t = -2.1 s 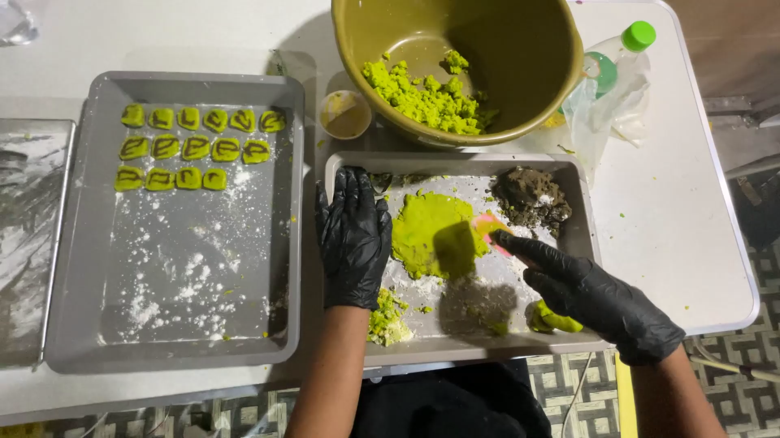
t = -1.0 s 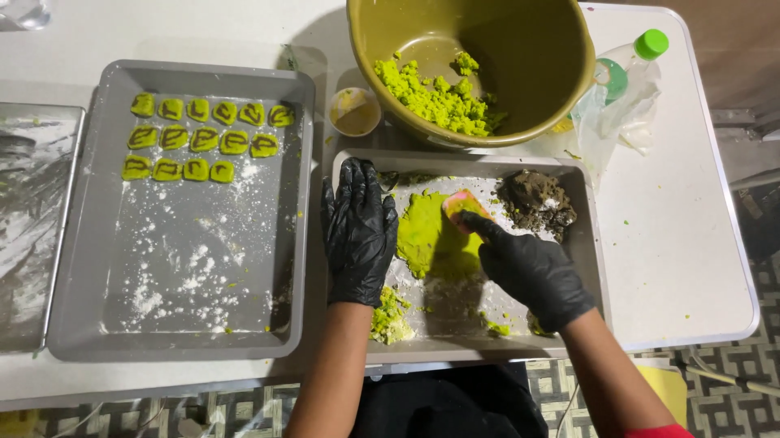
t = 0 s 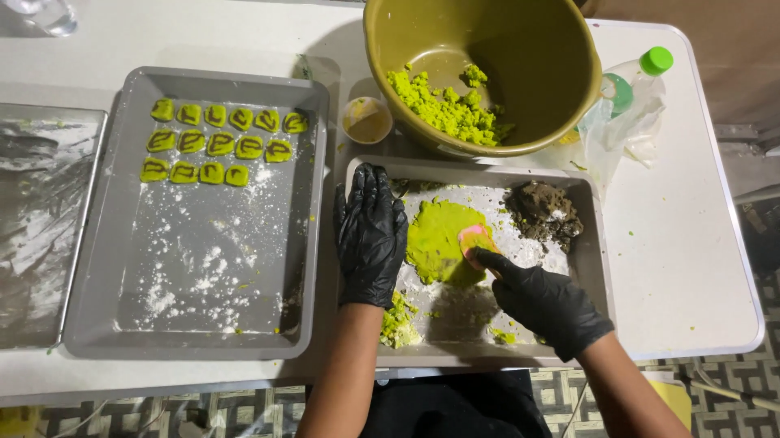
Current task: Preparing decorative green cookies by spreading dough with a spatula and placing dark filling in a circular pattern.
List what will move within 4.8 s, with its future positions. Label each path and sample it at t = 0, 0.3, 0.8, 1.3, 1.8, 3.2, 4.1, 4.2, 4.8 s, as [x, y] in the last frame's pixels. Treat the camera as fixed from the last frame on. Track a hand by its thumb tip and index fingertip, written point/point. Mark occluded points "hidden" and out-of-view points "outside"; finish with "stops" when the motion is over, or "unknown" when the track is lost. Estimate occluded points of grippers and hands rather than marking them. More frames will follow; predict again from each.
pink spatula: [478, 247] [494, 214] [479, 265] [450, 245] [440, 242] [441, 272] [481, 265] [457, 268] [449, 244]
right hand: [500, 287]/[480, 249] [522, 266]/[492, 223] [497, 310]/[486, 269] [467, 302]/[459, 260] [457, 303]/[450, 259] [500, 281]/[477, 252] [518, 283]/[495, 281] [510, 284]/[491, 277] [481, 291]/[453, 261]

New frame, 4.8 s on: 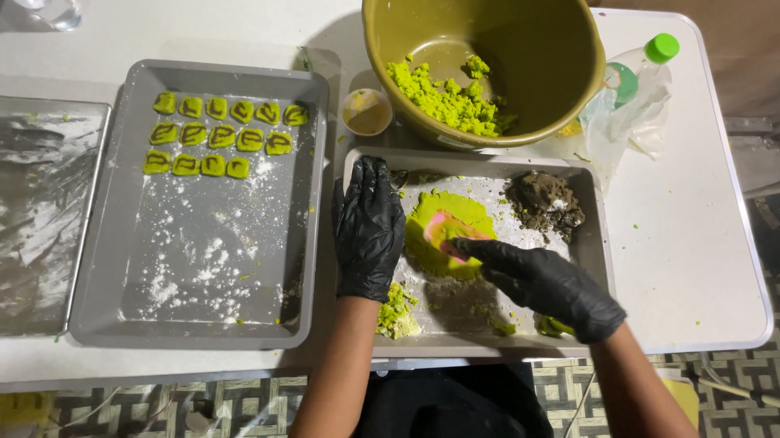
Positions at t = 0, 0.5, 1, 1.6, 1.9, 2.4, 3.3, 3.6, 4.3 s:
pink spatula: [451, 237] [453, 275] [425, 250] [424, 253] [466, 261] [445, 271] [476, 223] [443, 254] [452, 233]
right hand: [482, 284]/[454, 254] [489, 309]/[464, 279] [460, 288]/[431, 261] [451, 294]/[427, 267] [498, 314]/[473, 271] [468, 299]/[458, 247] [483, 273]/[483, 230] [471, 294]/[462, 258] [486, 299]/[488, 258]

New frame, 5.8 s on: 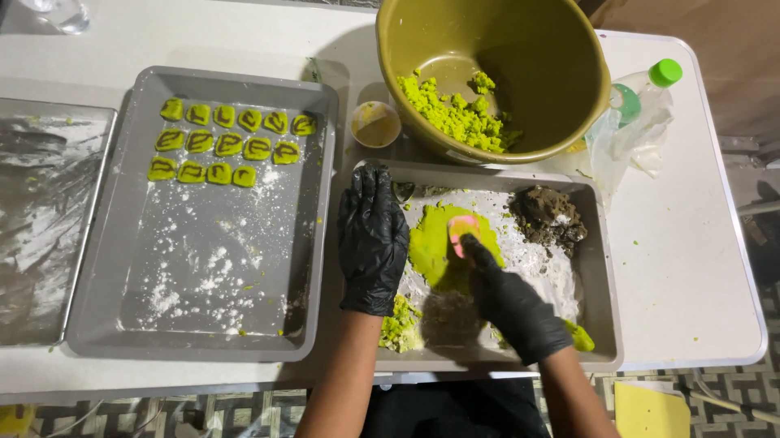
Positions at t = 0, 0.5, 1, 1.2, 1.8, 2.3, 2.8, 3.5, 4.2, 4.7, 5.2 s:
pink spatula: [463, 235] [479, 230] [505, 266] [459, 245] [474, 260] [492, 266] [480, 248] [474, 236] [504, 242] [498, 237] [488, 223]
right hand: [477, 278]/[471, 244] [484, 291]/[479, 249] [534, 308]/[505, 272] [494, 297]/[473, 258] [508, 308]/[482, 270] [531, 308]/[510, 274] [492, 303]/[489, 263] [486, 296]/[482, 252] [545, 277]/[519, 274] [549, 255]/[521, 252] [549, 228]/[517, 231]

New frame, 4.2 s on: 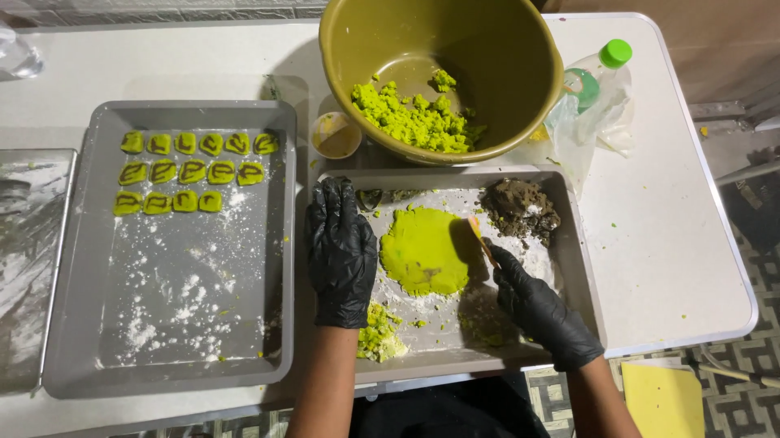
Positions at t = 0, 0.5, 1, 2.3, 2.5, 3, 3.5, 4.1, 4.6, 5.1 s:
pink spatula: [480, 238] [475, 234] [463, 221] [402, 217] [397, 216] [438, 269] [425, 287] [428, 277] [412, 276] [400, 269]
right hand: [524, 271]/[498, 269] [526, 247]/[499, 247] [523, 220]/[493, 226] [436, 233]/[418, 215] [444, 226]/[430, 202] [489, 307]/[462, 288] [477, 307]/[465, 274] [477, 299]/[467, 257] [449, 311]/[454, 271] [429, 309]/[435, 269]

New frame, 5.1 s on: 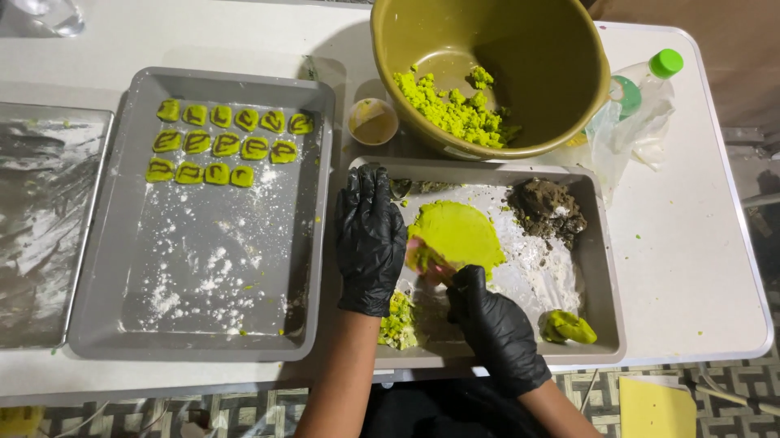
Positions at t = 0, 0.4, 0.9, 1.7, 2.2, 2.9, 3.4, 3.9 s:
pink spatula: [427, 260] [424, 251] [426, 221] [416, 209] [430, 209] [455, 213] [519, 235] [512, 265]
right hand: [452, 303]/[463, 264] [442, 289]/[448, 266] [457, 250]/[451, 247] [433, 216]/[440, 210] [446, 206]/[457, 199] [486, 225]/[482, 215] [531, 279]/[525, 260] [543, 285]/[505, 332]

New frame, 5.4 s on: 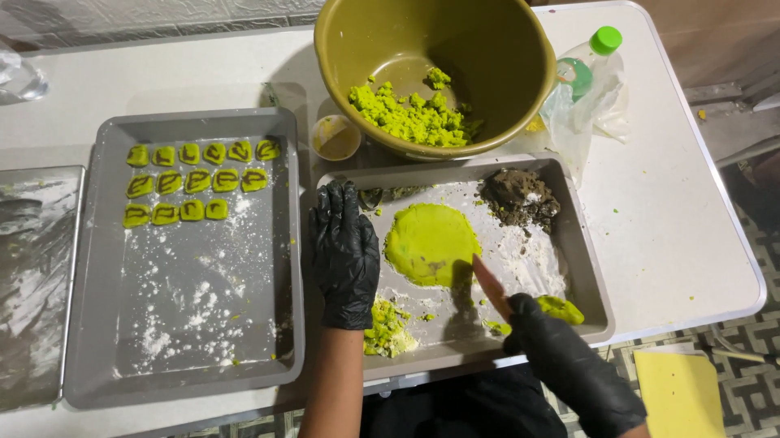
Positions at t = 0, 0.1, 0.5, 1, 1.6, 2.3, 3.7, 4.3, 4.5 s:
pink spatula: [490, 283] [511, 266] [562, 250] [552, 268] stops
lump of dark filling: [520, 197] [520, 197] [520, 197] [520, 197] [502, 190] [521, 193] [524, 195] [507, 197] [504, 196]
left hand: [360, 220]/[349, 187] [362, 220]/[351, 186] [378, 220]/[368, 186] [393, 227]/[394, 193] [385, 225]/[383, 192] stops
right hand: [554, 311]/[523, 311] [536, 284]/[512, 319] [582, 296]/[576, 271] [556, 221]/[557, 186] [494, 185]/[498, 187] [548, 185]/[546, 159] [537, 194]/[546, 158] [522, 200]/[521, 178] [523, 202]/[522, 177]

